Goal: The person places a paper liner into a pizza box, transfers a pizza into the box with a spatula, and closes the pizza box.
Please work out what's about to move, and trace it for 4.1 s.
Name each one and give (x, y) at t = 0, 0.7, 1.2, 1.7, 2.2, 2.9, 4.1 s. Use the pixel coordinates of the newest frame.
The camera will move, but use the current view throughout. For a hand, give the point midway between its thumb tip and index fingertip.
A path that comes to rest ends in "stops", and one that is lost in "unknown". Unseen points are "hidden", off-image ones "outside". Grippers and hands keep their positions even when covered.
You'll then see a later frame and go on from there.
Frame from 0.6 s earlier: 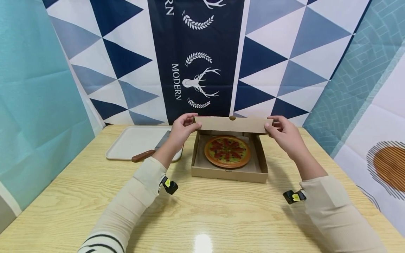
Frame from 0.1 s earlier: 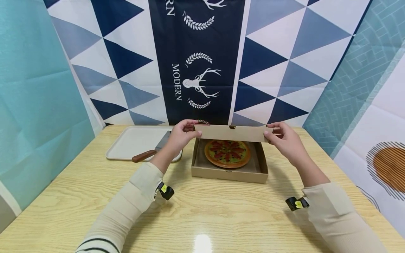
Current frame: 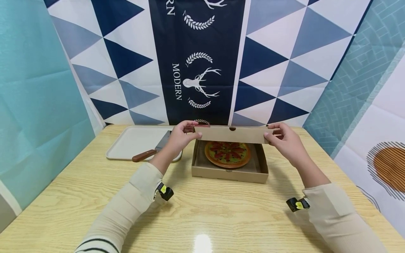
cardboard pizza box lid: (232, 133) (230, 135) (229, 140) stops
left hand: (206, 129) (206, 140) (207, 150) (207, 153) (207, 155) (207, 159) (213, 153)
right hand: (273, 130) (272, 142) (270, 155) (269, 158) (269, 159) (269, 162) (260, 157)

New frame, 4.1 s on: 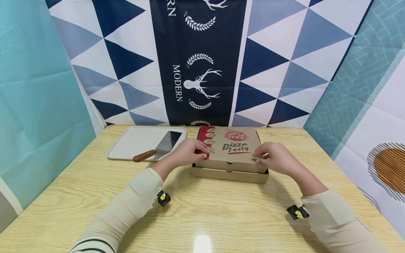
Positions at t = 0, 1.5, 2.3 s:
left hand: (214, 155) (214, 164) (209, 167)
right hand: (262, 159) (262, 168) (255, 169)

